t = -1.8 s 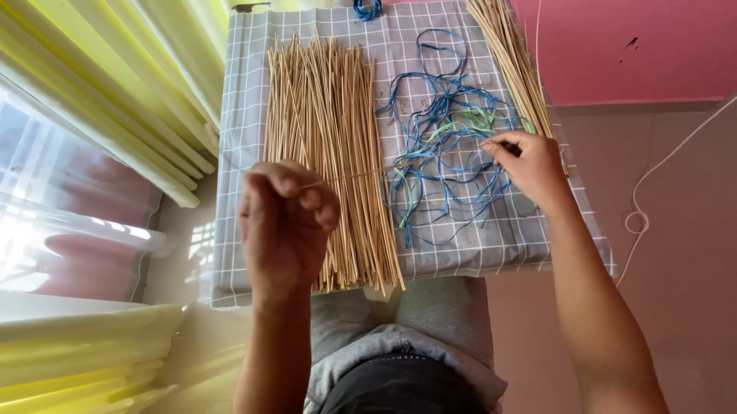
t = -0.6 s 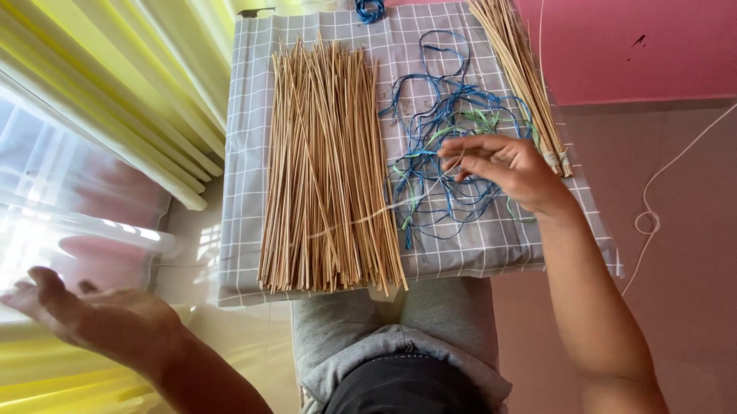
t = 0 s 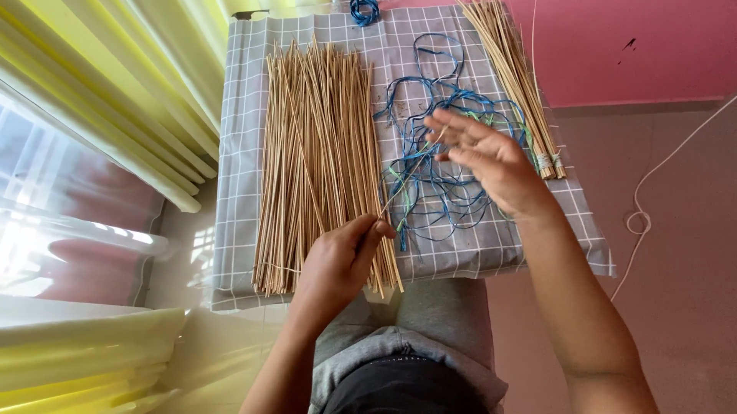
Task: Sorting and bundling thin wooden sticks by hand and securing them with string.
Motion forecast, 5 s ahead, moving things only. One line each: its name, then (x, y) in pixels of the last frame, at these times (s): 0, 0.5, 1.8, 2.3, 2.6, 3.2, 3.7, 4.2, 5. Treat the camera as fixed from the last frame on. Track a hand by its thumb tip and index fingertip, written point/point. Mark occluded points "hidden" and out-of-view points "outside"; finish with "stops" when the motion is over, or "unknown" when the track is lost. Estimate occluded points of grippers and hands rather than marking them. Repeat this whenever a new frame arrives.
thin cream string: (397, 192) (310, 199) (430, 91) (454, 89) (449, 77) (434, 83) (447, 100) (433, 93) (456, 96)
left hand: (383, 230)/(389, 237) (159, 338)/(164, 323) (321, 199)/(346, 214) (323, 212)/(345, 209) (331, 223)/(347, 214) (292, 224)/(297, 208) (262, 211)/(257, 199) (357, 194)/(354, 183) (376, 205)/(381, 204)
right hand: (452, 152)/(435, 111) (464, 124)/(461, 92) (555, 47)/(518, 72) outside/(634, 15) outside/(614, 11) outside/(589, 21) (512, 35)/(497, 53) (500, 35)/(482, 56) outside/(624, 37)

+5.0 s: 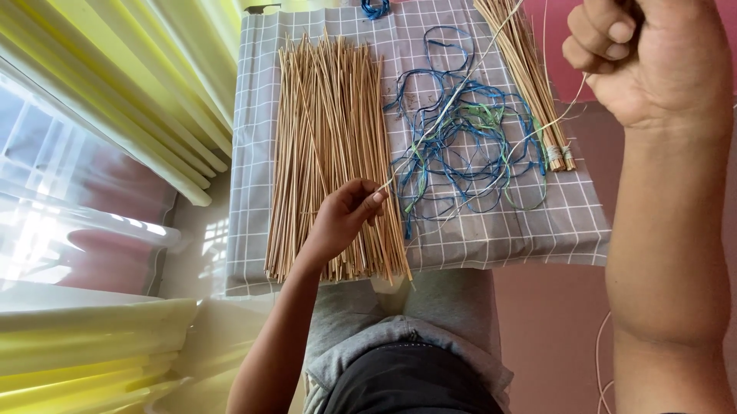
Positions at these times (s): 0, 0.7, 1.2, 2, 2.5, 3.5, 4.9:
thin cream string: (461, 87) (436, 96) (323, 139) (352, 151) (356, 242) (365, 240) (395, 205)
left hand: (381, 197)/(386, 197) (318, 198)/(323, 199) (1, 233)/(5, 241) (213, 315)/(224, 310) (330, 247)/(339, 241) (344, 244)/(348, 242) (333, 224)/(296, 170)
right hand: outside/(632, 24) outside/(569, 3) (529, 119)/(516, 134) (429, 7)/outside (394, 203)/(404, 231) (389, 258)/(385, 255) (449, 216)/(445, 215)

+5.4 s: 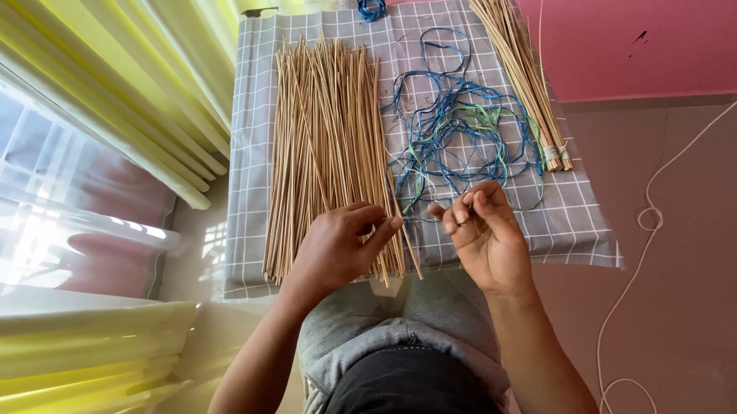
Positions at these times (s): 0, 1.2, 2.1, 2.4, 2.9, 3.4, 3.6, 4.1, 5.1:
thin cream string: (420, 220) (426, 208) (429, 221) (417, 226) (430, 202) (393, 168) (388, 180) (371, 177) (586, 169)
left hand: (397, 224)/(383, 238) (427, 285)/(412, 194) (416, 222)/(392, 258) (411, 223)/(372, 258) (332, 192)/(310, 229) (383, 170)/(385, 199) (373, 182)/(374, 213) (280, 218)/(269, 211) (467, 199)/(456, 204)
right hand: (482, 192)/(475, 198) (452, 194)/(441, 194) (441, 205)/(430, 197) (424, 220)/(425, 219) (539, 184)/(535, 190) (432, 213)/(430, 194) (397, 219)/(391, 219) (482, 141)/(483, 136) outside

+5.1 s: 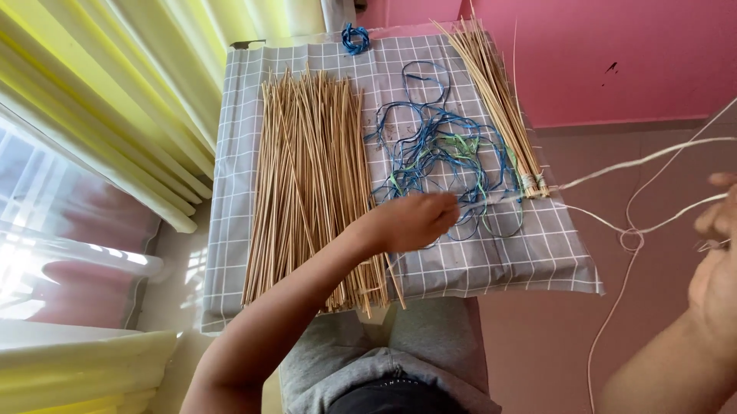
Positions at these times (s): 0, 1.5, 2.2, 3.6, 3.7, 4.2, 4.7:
thin cream string: (564, 189) (419, 216) hidden hidden hidden hidden hidden
left hand: (452, 217)/(441, 222) (409, 227)/(410, 219) (105, 311)/(105, 307) (311, 229)/(308, 228) (317, 218)/(304, 220) (304, 221)/(297, 229) (300, 225)/(298, 237)
right hand: (733, 205)/(727, 233) (443, 192)/(428, 193) (462, 306)/(440, 300) (380, 274)/(376, 278) (365, 256)/(365, 257) (352, 244)/(361, 244) (366, 234)/(367, 242)

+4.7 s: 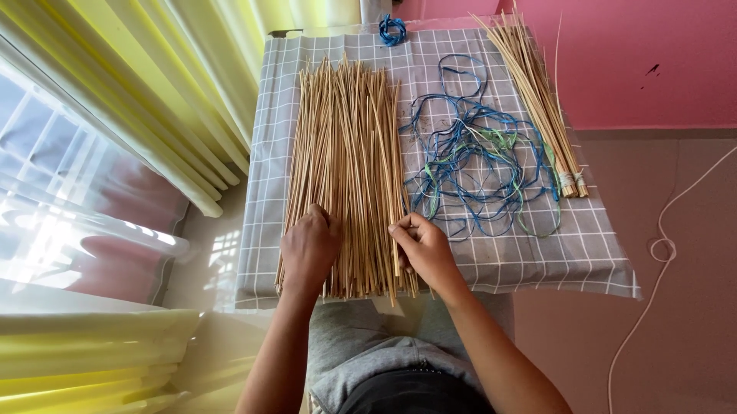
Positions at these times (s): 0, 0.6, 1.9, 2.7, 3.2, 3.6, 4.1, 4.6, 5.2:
small bunch of thin wooden sticks: (394, 178) (396, 168) (397, 182) (494, 144) (717, 330) (474, 229) (494, 227) (488, 230) (428, 194)
left hand: (328, 217)/(324, 228) (370, 170)/(364, 173) (322, 121)/(321, 125) (311, 132)/(311, 129) (320, 157)/(322, 162) (347, 119)/(340, 123) (355, 105)/(340, 116) (328, 45)/(325, 51) (337, 5)/(339, 11)
right hand: (394, 229)/(394, 237) (397, 228)/(398, 236) (395, 221)/(396, 226) (503, 201)/(467, 213) (708, 334)/(710, 329) (478, 268)/(453, 283) (499, 267)/(472, 284) (491, 269)/(466, 283) (421, 232)/(396, 213)

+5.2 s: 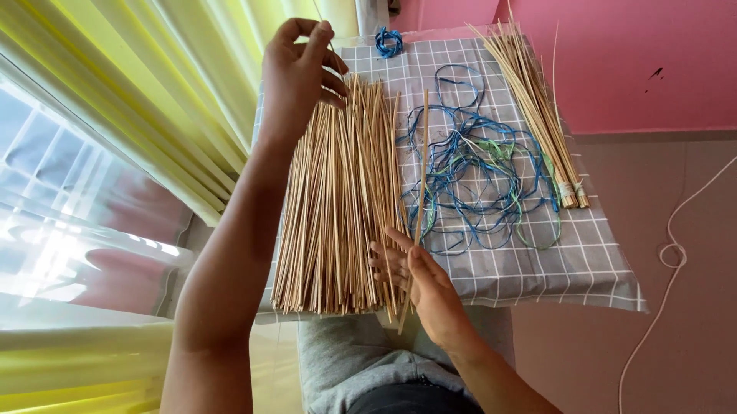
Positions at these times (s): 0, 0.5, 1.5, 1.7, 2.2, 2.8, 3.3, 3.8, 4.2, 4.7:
small bunch of thin wooden sticks: (420, 213) (441, 232) (457, 248) (450, 247) (441, 198) (429, 188) (408, 197) (363, 219) stops
left hand: (325, 29)/(328, 34) (360, 105)/(356, 118) (351, 121)/(345, 131) (347, 101)/(345, 106) (339, 45)/(344, 49) (363, 45)/(367, 44) (370, 167)/(388, 157) (377, 256)/(383, 240) (376, 257)/(377, 239) (380, 260)/(383, 244)
right hand: (413, 252)/(389, 231) (447, 270)/(414, 278) (465, 290)/(440, 296) (459, 289)/(435, 297) (443, 250)/(422, 254) (422, 239)/(400, 237) (413, 259)/(387, 264) (388, 292)/(381, 292) (394, 292)/(385, 284) (392, 294)/(380, 281)

